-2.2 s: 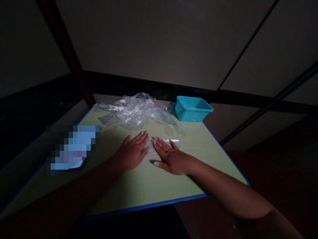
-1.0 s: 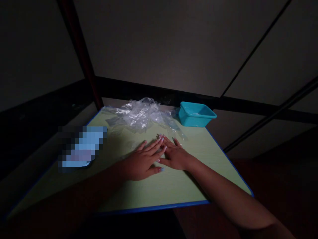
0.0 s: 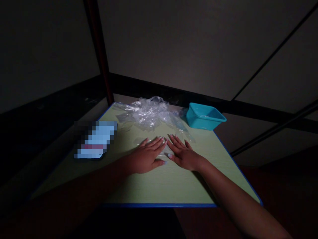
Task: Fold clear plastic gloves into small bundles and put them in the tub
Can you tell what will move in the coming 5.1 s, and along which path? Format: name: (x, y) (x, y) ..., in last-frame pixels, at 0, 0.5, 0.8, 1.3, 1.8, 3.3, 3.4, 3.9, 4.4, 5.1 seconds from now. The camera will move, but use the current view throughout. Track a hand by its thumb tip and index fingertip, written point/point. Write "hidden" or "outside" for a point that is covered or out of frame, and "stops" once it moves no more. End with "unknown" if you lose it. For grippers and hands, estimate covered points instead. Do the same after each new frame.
clear plastic glove: (164, 150) (158, 149) (158, 152) (160, 152) (157, 152) stops
left hand: (165, 162)/(167, 144) (152, 130)/(151, 121) (140, 118)/(147, 122) (156, 133)/(154, 139) (148, 148)/(145, 144) (152, 143)/(146, 150) (152, 147)/(145, 150) (149, 149)/(146, 141) (153, 151)/(155, 136) (152, 153)/(153, 134)
right hand: (168, 156)/(167, 140) (168, 156)/(166, 140) (169, 163)/(166, 141) (164, 173)/(158, 146) (166, 172)/(158, 149) unknown

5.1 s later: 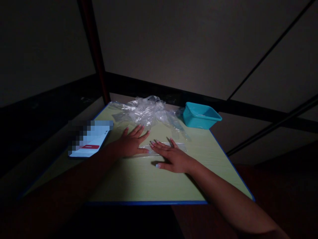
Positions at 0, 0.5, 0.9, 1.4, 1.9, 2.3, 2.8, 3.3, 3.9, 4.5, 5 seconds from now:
left hand: (148, 152)/(149, 133) (153, 150)/(155, 133) (153, 155)/(155, 137) (127, 111)/(149, 122) (134, 108)/(142, 126) (142, 115)/(148, 135) (144, 119)/(151, 137) (140, 117)/(151, 133) (143, 121)/(153, 136) (141, 123)/(151, 138) (140, 123)/(153, 138)
right hand: (156, 168)/(150, 145) (158, 164)/(154, 141) (169, 147)/(167, 131) (183, 131)/(174, 125) (184, 129)/(176, 128) (183, 130)/(176, 129) (182, 131)/(174, 130) (181, 132)/(173, 131) stops

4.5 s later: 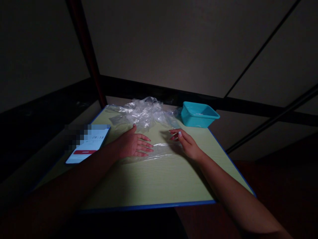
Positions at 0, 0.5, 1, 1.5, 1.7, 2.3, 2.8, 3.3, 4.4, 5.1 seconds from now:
left hand: (139, 125)/(149, 139) (138, 125)/(152, 140) (139, 125)/(152, 140) (139, 125)/(153, 141) (139, 125)/(153, 141) (141, 125)/(153, 141) (137, 123)/(150, 136) (130, 119)/(146, 129) (135, 122)/(138, 125) (139, 145)/(135, 141)
right hand: (179, 133)/(170, 132) (179, 134)/(170, 132) (176, 138)/(165, 137) (174, 138)/(167, 135) (178, 133)/(178, 134) (179, 143)/(183, 142) (179, 138)/(183, 139) (177, 140)/(182, 141) (175, 142)/(179, 144) (175, 144)/(179, 146)

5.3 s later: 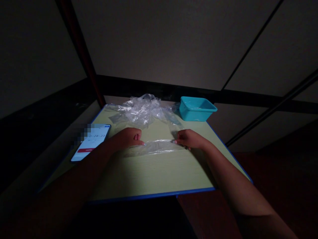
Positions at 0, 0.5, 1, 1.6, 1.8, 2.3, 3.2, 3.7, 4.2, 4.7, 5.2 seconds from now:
clear plastic glove: (155, 147) (157, 146) (158, 149) (158, 149) (158, 150) (160, 149) (160, 150) (157, 151) (150, 151) (150, 153) (149, 155)
left hand: (143, 142)/(137, 141) (148, 142)/(155, 134) (151, 148)/(159, 147) (151, 149)/(159, 148) (150, 149)/(159, 147) (152, 149)/(159, 148) (154, 150)/(162, 149) (156, 151)/(156, 144) (155, 152)/(153, 146) (156, 153)/(154, 141) (156, 151)/(155, 141)
right hand: (174, 142)/(180, 143) (176, 139)/(180, 138) (176, 137)/(182, 139) (176, 140)/(184, 145) (176, 144)/(184, 147) (178, 139)/(184, 141) (174, 131)/(176, 136) (175, 144)/(167, 147) (164, 150)/(157, 141) (161, 147)/(161, 147) (158, 149)/(162, 151)

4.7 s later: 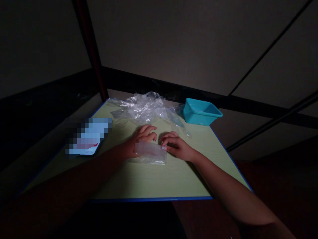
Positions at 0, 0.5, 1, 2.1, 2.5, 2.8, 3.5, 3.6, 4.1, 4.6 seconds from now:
clear plastic glove: (150, 153) (149, 155) (149, 155) (150, 152) (149, 152) (149, 152) (148, 153) (148, 153) (148, 153) (151, 146)
left hand: (156, 154)/(155, 141) (156, 151)/(155, 141) (157, 151)/(156, 140) (153, 131)/(145, 143) (147, 145)/(146, 145) (148, 145)/(146, 144) (146, 148)/(146, 144) (145, 149)/(146, 145) (144, 160)/(145, 146) (149, 131)/(141, 132)
right hand: (162, 148)/(162, 148) (159, 151)/(163, 152) (161, 151)/(163, 152) (162, 149)/(163, 150) (162, 149)/(159, 143) (162, 163)/(154, 146) (160, 183)/(152, 148) (161, 183)/(151, 151) (163, 187)/(149, 160) (160, 172)/(153, 147)

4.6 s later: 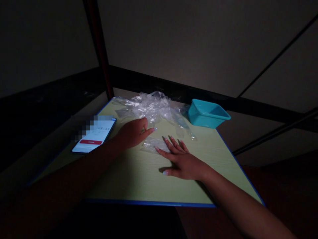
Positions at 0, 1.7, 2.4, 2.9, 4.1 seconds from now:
clear plastic glove: (156, 147) (162, 149) (166, 150) (160, 147) (164, 145)
left hand: (153, 131)/(146, 133) (158, 139)/(157, 143) (164, 159)/(167, 142) (159, 152)/(161, 137) (162, 153)/(162, 138)
right hand: (164, 174)/(157, 149) (168, 144)/(169, 144) (174, 141)/(172, 140) (165, 168)/(160, 147) (166, 175)/(160, 151)

